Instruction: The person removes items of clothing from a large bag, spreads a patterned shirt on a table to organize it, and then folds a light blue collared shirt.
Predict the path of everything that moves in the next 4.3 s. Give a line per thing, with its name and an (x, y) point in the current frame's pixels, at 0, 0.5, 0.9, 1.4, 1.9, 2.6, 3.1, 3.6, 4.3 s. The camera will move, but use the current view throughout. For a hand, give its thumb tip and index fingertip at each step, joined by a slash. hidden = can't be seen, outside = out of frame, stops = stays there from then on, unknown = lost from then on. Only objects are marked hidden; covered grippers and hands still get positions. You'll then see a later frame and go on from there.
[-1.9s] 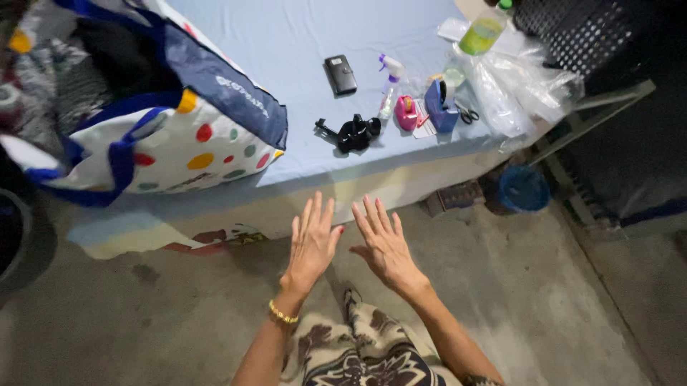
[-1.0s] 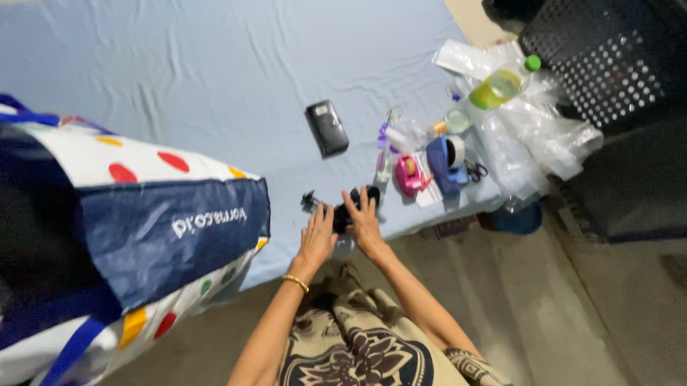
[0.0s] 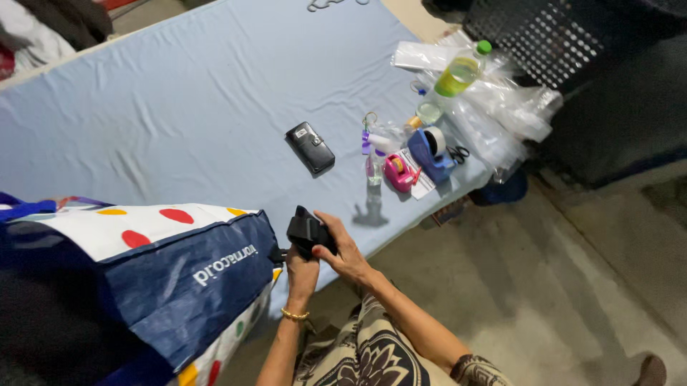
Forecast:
black phone mount with straps: (306, 234) (295, 250) (205, 328) (229, 297) outside outside outside outside outside
left hand: (317, 247)/(312, 235) (336, 277)/(317, 232) (291, 303)/(259, 250) (272, 344)/(236, 297) outside outside outside outside outside
right hand: (312, 250)/(317, 212) (312, 243)/(315, 219) (290, 230)/(288, 220) (302, 217)/(301, 206) outside/(140, 375) outside outside outside outside

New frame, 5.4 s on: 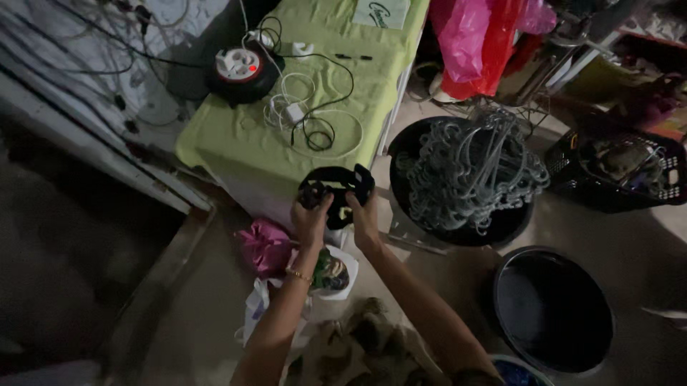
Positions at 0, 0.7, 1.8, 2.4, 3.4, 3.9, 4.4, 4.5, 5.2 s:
black phone mount with straps: (336, 195) (267, 205) hidden hidden hidden hidden hidden hidden hidden
left hand: (331, 195)/(317, 193) (295, 219)/(285, 211) outside outside outside outside outside outside outside
right hand: (350, 195)/(362, 179) (310, 246)/(323, 214) outside outside outside unknown

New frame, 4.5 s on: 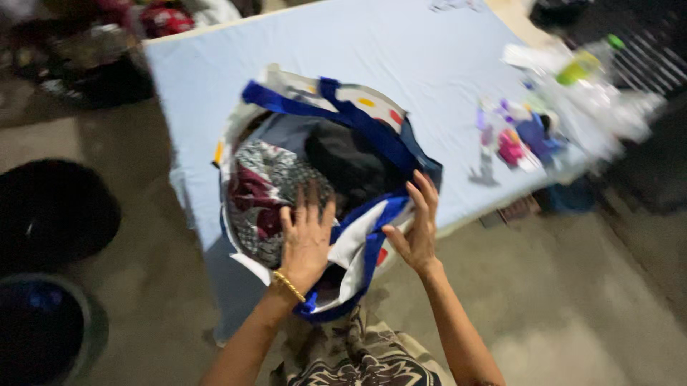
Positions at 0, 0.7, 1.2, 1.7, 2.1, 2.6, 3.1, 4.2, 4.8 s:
white polka-dot tote bag: (322, 193) (347, 164) (326, 181) (338, 165) (342, 168) (328, 157) (322, 165) (336, 170) (352, 180)
left hand: (329, 223)/(330, 188) (344, 177)/(356, 147) (341, 188)/(338, 164) (371, 161)/(341, 132) (352, 139)/(343, 138) (321, 150)/(290, 121) (364, 215)/(305, 213) (330, 134)/(316, 105) (407, 167)/(389, 131)
right hand: (380, 223)/(411, 182) (396, 142)/(414, 122) (380, 144)/(390, 130) (382, 94)/(387, 91) (428, 159)/(448, 115) (410, 119)/(429, 84) (433, 158)/(417, 160) (388, 274)/(374, 269) (444, 206)/(434, 201)

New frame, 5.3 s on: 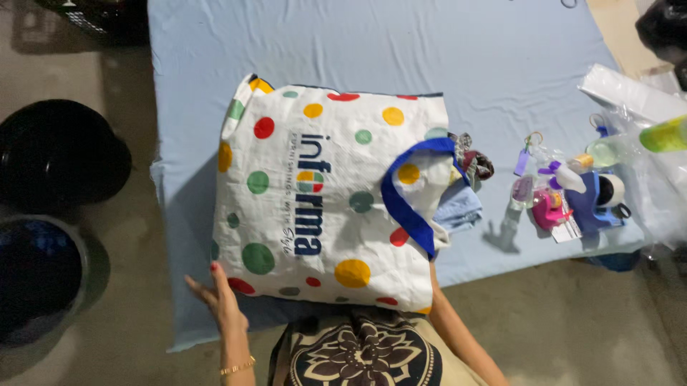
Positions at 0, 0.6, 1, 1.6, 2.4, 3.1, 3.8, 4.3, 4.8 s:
white polka-dot tote bag: (333, 198) (336, 158) (333, 140) (331, 172) (258, 105) (284, 123) stops
grey and maroon patterned shirt: (472, 163) (472, 163) (472, 163) (472, 163) (472, 163) (553, 207) hidden (462, 259) outside
left hand: (217, 268)/(187, 280) (221, 167)/(209, 163) (250, 181)/(238, 175) (244, 195)/(244, 195) (219, 185)/(231, 185) (335, 258)/(343, 252) (387, 225)/(393, 217) (412, 271)/(410, 255) (453, 248)/(454, 227)
right hand: (402, 246)/(392, 242) (357, 248)/(351, 243) (410, 227)/(404, 221) (424, 211)/(420, 205) (332, 168)/(324, 167) (462, 212)/(506, 181) (503, 261)/(484, 248) (417, 250)/(429, 240) (454, 290)/(450, 279)

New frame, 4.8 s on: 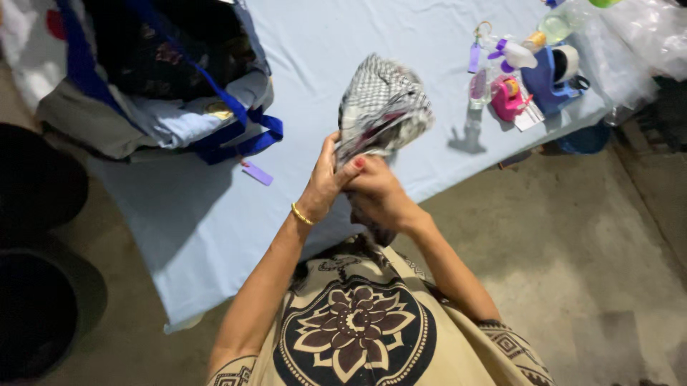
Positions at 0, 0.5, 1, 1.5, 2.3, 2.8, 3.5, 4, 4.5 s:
grey and maroon patterned shirt: (381, 123) (348, 140) (345, 153) (333, 141) (342, 119) (332, 156) (323, 146) (340, 132) (360, 180)
left hand: (344, 153)/(348, 134) (287, 186)/(277, 179) (340, 173)/(338, 158) (282, 165)/(273, 136) (320, 186)/(323, 168) (330, 209)/(340, 186) (275, 160)/(257, 155) (349, 204)/(347, 189) (373, 298)/(368, 284)
right hand: (354, 194)/(345, 183) (365, 178)/(380, 152) (381, 175)/(380, 169) (351, 170)/(346, 151) (369, 137)/(363, 128) (338, 175)/(333, 167) (440, 105)/(449, 81) (358, 138)/(358, 134) (343, 202)/(336, 194)

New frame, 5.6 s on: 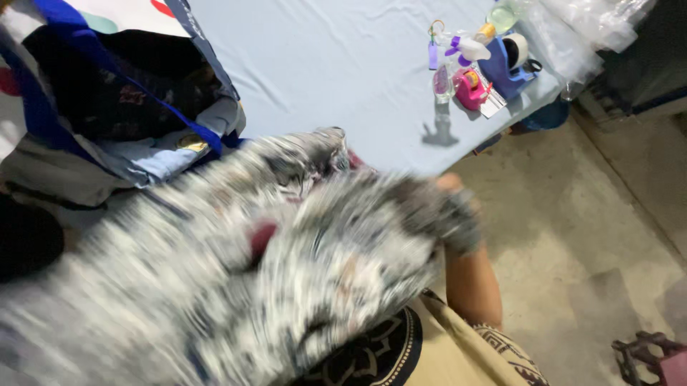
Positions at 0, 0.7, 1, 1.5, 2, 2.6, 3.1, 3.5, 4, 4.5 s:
grey and maroon patterned shirt: (258, 257) (297, 110) (298, 114) (299, 109) (291, 112) (249, 122) (263, 136) (286, 134) (262, 102) (280, 124)
left hand: (194, 214)/(207, 201) (287, 189)/(271, 193) (299, 179)/(290, 178) (308, 165)/(306, 168) (225, 138)/(214, 125) (220, 212)/(220, 211) (158, 206)/(162, 197) (252, 220)/(251, 224) (118, 250)/(120, 249) (301, 186)/(299, 175)
right hand: (410, 181)/(406, 157) (373, 162)/(392, 142) (379, 150)/(380, 148) (398, 169)/(397, 161) (396, 75)/(392, 57) (353, 172)/(331, 141) (355, 156)/(353, 152) (389, 148)/(386, 143) (460, 50)/(463, 42) (348, 185)/(351, 182)

